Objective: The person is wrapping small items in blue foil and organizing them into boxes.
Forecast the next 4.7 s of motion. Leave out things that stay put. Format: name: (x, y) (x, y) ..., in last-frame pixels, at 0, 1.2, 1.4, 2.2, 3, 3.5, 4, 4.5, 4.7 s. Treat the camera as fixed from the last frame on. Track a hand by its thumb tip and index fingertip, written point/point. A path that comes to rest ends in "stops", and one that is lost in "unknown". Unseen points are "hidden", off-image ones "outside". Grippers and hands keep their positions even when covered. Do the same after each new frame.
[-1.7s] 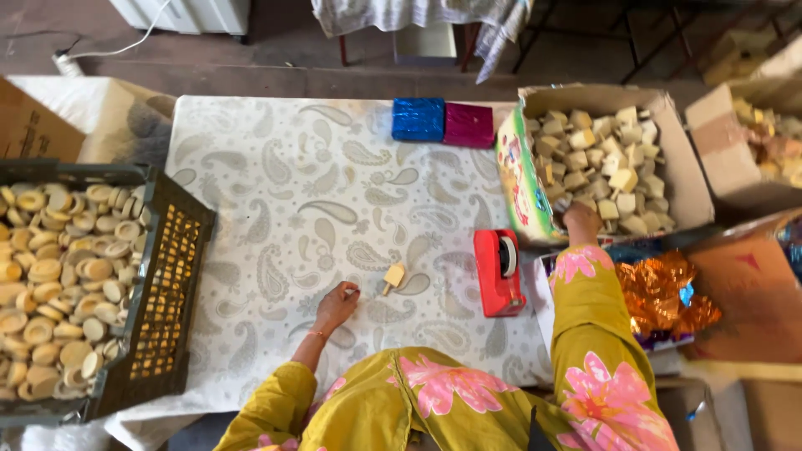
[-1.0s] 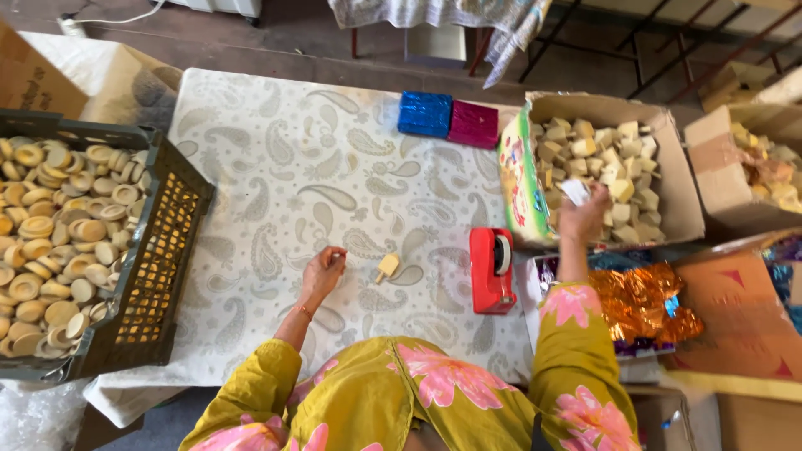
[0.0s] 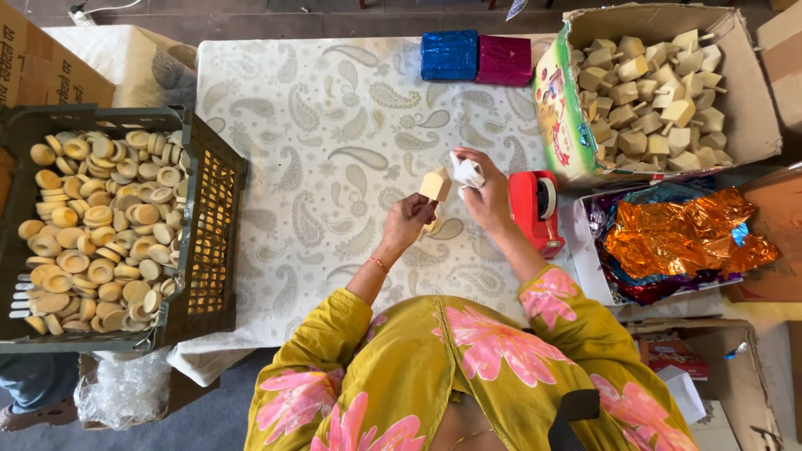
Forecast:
white wiping cloth: (466, 170) (465, 169) (464, 170) (450, 180) (463, 176) (450, 168) (424, 204) (453, 182) (443, 192)
faceted wooden spinning top: (435, 187) (444, 199) (443, 197) (439, 201) (444, 203) (442, 197) (440, 199) stops
left hand: (430, 207)/(435, 206) (441, 211)/(454, 218) (437, 212)/(441, 217) (437, 213)/(445, 223) (437, 214)/(448, 222) (439, 213)/(439, 212) (430, 218)/(430, 220) (433, 208)/(444, 217) (431, 210)/(438, 214)
right hand: (465, 180)/(458, 153) (459, 160)/(448, 173) (452, 166)/(451, 171) (445, 182)/(439, 178) (450, 167)/(444, 180) (434, 167)/(435, 176) (410, 202)/(418, 188) (435, 175)/(435, 180) (430, 186)/(437, 174)

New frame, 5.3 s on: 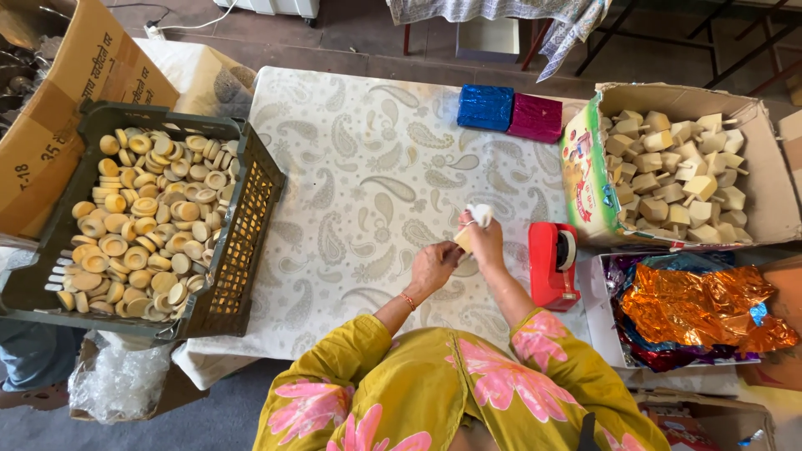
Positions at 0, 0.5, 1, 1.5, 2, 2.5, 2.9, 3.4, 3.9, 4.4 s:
white wiping cloth: (479, 215) (451, 232) (483, 212) (456, 234) (484, 218) (457, 229) (486, 217) (467, 222) (473, 239) (483, 225)
left hand: (460, 250)/(459, 252) (451, 247)/(457, 257) (459, 250)/(457, 254) (448, 254)/(451, 257) (461, 257)/(457, 261) (453, 251)/(452, 255) (459, 251)/(460, 259) (455, 251)/(458, 255) (455, 255)/(458, 266) (463, 256)/(468, 268)
right hand: (466, 211)/(463, 217) (452, 239)/(452, 218) (470, 205)/(463, 218) (447, 230)/(451, 220) (474, 206)/(466, 218) (452, 232)/(449, 226) (476, 205)/(467, 217) (456, 221)/(460, 222) (493, 218)/(471, 220) (496, 207)/(475, 224)

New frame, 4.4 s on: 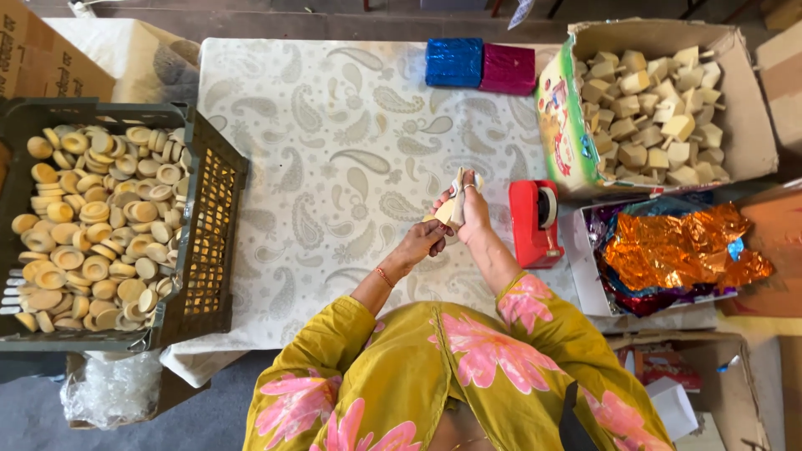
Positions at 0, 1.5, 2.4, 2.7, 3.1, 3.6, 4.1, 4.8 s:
white wiping cloth: (461, 190) (656, 153) (642, 148) (687, 154) (493, 217) (474, 197) (459, 190) (470, 198)
faceted wooden spinning top: (447, 212) (421, 221) stops
faceted wooden spinning top: hidden hidden hidden (672, 136) (472, 223) (449, 213) (451, 213) (462, 219)
left hand: (444, 226)/(451, 237) (401, 249)/(403, 244) (395, 256)/(398, 250) (398, 249)/(399, 242) (434, 224)/(435, 199) (437, 224)/(435, 223) (451, 224)/(454, 235) (463, 231)/(467, 239)
right hand: (472, 171)/(453, 191) (650, 161)/(662, 157) (644, 158)/(664, 149) (678, 140)/(699, 135) (485, 226)/(481, 213) (464, 197)/(465, 195) (453, 182)/(447, 186) (477, 176)/(460, 193)

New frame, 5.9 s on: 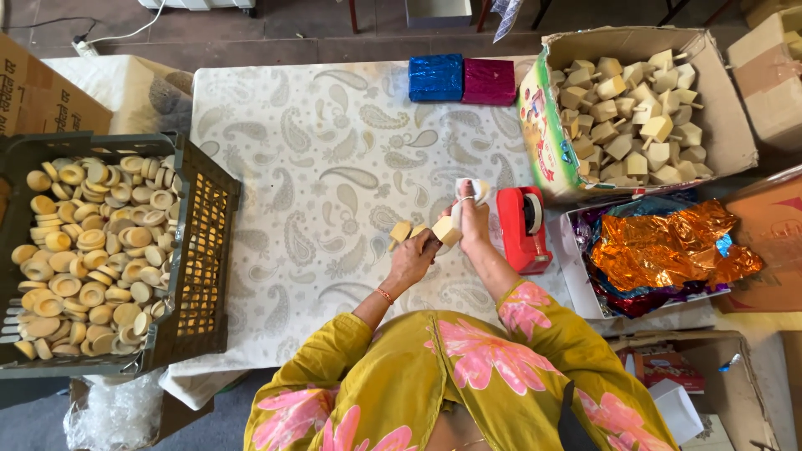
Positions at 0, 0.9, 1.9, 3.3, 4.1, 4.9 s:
white wiping cloth: (469, 194) (481, 192) (469, 197) (462, 200) (468, 240) (475, 239)
faceted wooden spinning top: (446, 231) (448, 228) (442, 223) (439, 227) (385, 224) (384, 231)
left hand: (439, 244)/(435, 247) (437, 242)/(443, 246) (438, 237)/(434, 238) (440, 242)/(439, 249) (384, 236)/(384, 239) (213, 228)/(213, 227)
right hand: (468, 182)/(457, 201) (472, 184)/(460, 196) (462, 185)/(452, 196) (445, 198)/(442, 204) (461, 234)/(455, 245) (465, 232)/(461, 243)

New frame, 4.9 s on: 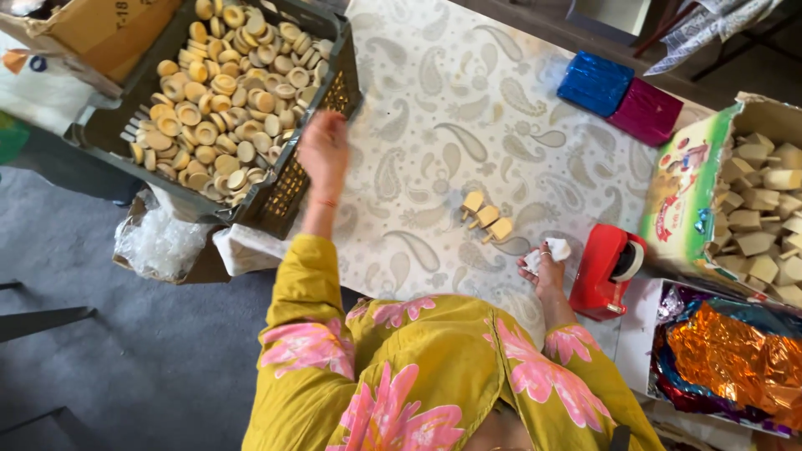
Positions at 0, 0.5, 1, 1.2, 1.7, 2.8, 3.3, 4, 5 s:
white wiping cloth: (549, 254) (551, 255) (548, 256) (548, 255) (549, 257) (544, 257) (547, 256) (488, 214) (505, 223)
small round wooden disc: hidden hidden (417, 160) (447, 199) (451, 202) (451, 202) (451, 202) (451, 202) hidden
left hand: (340, 120)/(341, 119) (285, 127)/(278, 111) (413, 161)/(415, 147) (449, 198)/(450, 187) (409, 159)/(412, 152) (248, 133)/(253, 120) (441, 187)/(449, 180) (475, 218)/(484, 208) (444, 199)/(446, 192)
right hand: (545, 243)/(533, 250) (546, 243)/(534, 251) (543, 244)/(532, 251) (543, 245)/(532, 251) (542, 247)/(532, 253) (539, 247)/(529, 253) (541, 248)/(532, 252) (488, 223)/(490, 203) (503, 231)/(515, 213)

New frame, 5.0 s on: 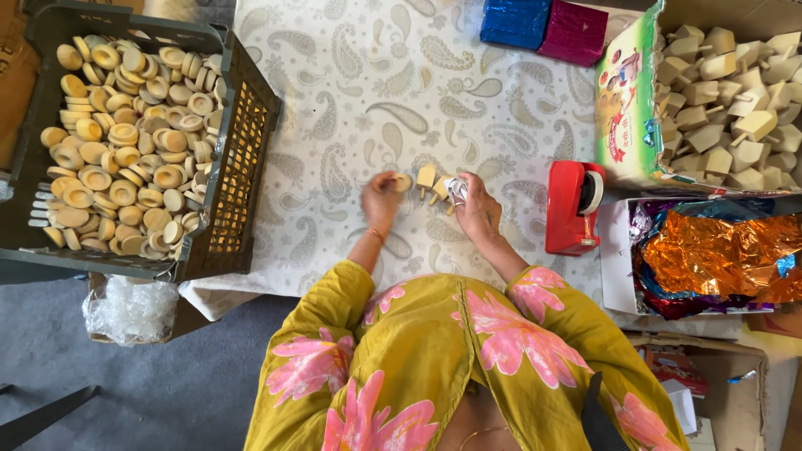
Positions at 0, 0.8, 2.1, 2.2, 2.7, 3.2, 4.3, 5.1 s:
white wiping cloth: (456, 190) (458, 216) (455, 220) (456, 216) (449, 227) (467, 228) (478, 234) (479, 233)
small round wooden disc: hidden (400, 184) (434, 196) (432, 196) (434, 202) (378, 194) hidden hidden
small round wooden disc: (401, 183) (371, 182) stops
left hand: (393, 182)/(392, 174) (397, 188)/(397, 178) (432, 204)/(435, 187) (431, 206)/(435, 186) (435, 212)/(437, 194) (377, 191)/(375, 180) (161, 152)/(147, 138) (198, 129)/(201, 100)
right hand: (456, 198)/(462, 177) (456, 211)/(462, 198) (445, 203)/(438, 204) (447, 202)/(440, 203) (445, 210)/(439, 209) (466, 220)/(461, 221) (477, 224)/(471, 225) (478, 224)/(472, 225)

